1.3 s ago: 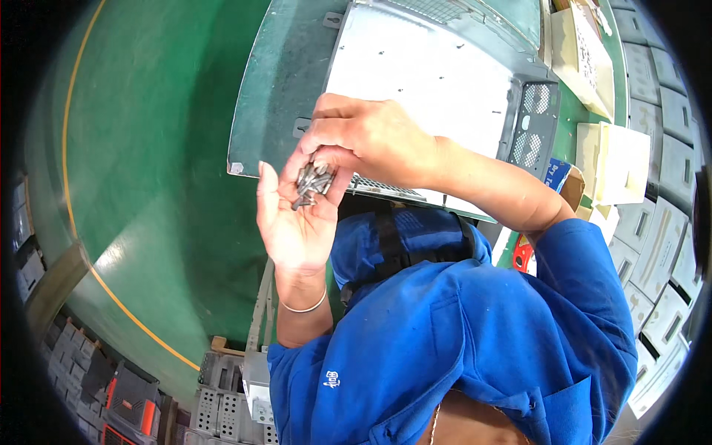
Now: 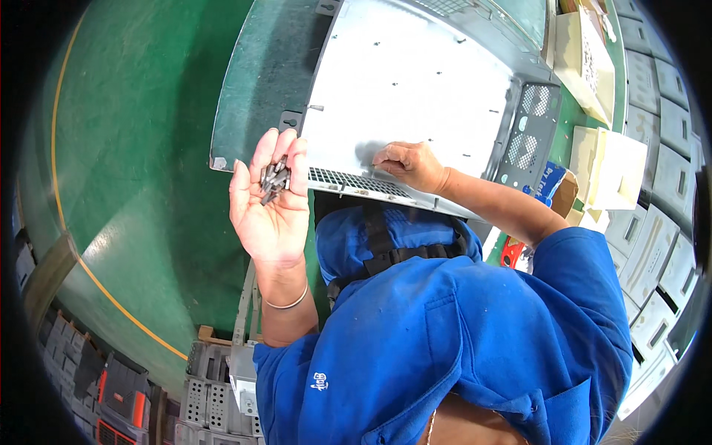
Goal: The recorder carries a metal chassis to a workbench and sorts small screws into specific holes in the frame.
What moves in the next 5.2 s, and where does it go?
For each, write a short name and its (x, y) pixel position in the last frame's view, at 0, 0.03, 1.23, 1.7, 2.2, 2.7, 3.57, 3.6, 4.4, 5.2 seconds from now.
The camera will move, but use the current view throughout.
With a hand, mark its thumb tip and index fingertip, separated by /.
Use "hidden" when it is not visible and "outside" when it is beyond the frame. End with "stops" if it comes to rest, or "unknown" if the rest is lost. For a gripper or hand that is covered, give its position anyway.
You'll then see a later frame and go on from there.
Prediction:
handful of small gray metal fasteners: (274, 180) (273, 181) (286, 183) (367, 160) (415, 171) (374, 135) hidden hidden hidden hidden
small gray metal fastener: hidden hidden hidden hidden (490, 155) (434, 143) (538, 188) (537, 188) (539, 216) (506, 195)
left hand: (236, 167)/(269, 132) (236, 167)/(270, 132) (239, 169)/(284, 136) (326, 132)/(376, 114) (403, 139)/(434, 139) (354, 104)/(393, 93) (567, 361)/(610, 369) (568, 364)/(611, 372) (578, 374)/(620, 357) (579, 232)/(585, 248)
right hand: (381, 167)/(381, 164) (381, 167)/(381, 164) (372, 171)/(383, 167) (397, 147)/(396, 135) (491, 160)/(491, 152) (445, 145)/(446, 142) (549, 192)/(548, 186) (548, 193)/(547, 187) (545, 222)/(546, 215) (508, 196)/(508, 192)

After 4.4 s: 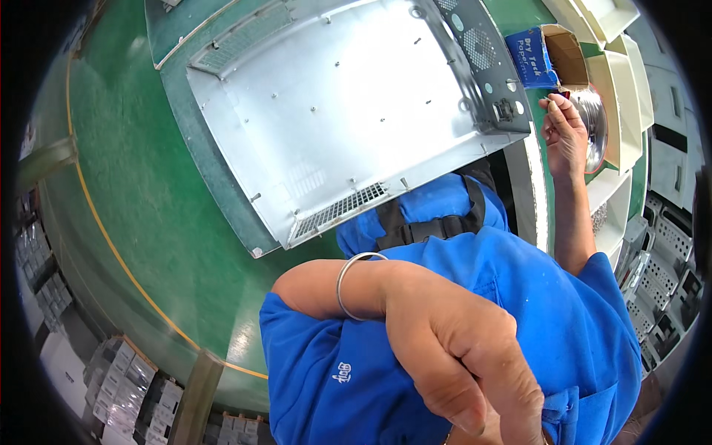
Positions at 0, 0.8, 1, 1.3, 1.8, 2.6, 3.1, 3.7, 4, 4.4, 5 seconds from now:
handful of small gray metal fasteners: hidden hidden hidden hidden (495, 127) hidden hidden (528, 133) (520, 130) (508, 125) (489, 119)
small gray metal fastener: (544, 102) (507, 101) (491, 101) (490, 105) (486, 105) (482, 105) hidden hidden hidden hidden hidden
small gray metal fastener: hidden hidden hidden hidden hidden hidden hidden (534, 118) (502, 118) (497, 116) (496, 122)
left hand: (485, 415)/outside (502, 141)/(518, 164) (463, 112)/(490, 110) (478, 109)/(501, 106) (491, 115)/(483, 94) (496, 112)/(498, 100) (502, 99)/(499, 89) (531, 109)/(525, 105) (506, 106)/(505, 97) (492, 105)/(493, 97) (487, 99)/(489, 92)
right hand: (553, 104)/(551, 96) (509, 101)/(506, 97) (494, 101)/(492, 101) (492, 106)/(491, 107) (493, 105)/(489, 105) (488, 101)/(480, 117) (487, 103)/(482, 119) (541, 118)/(534, 120) (508, 120)/(505, 121) (503, 119)/(499, 117) (500, 123)/(497, 123)

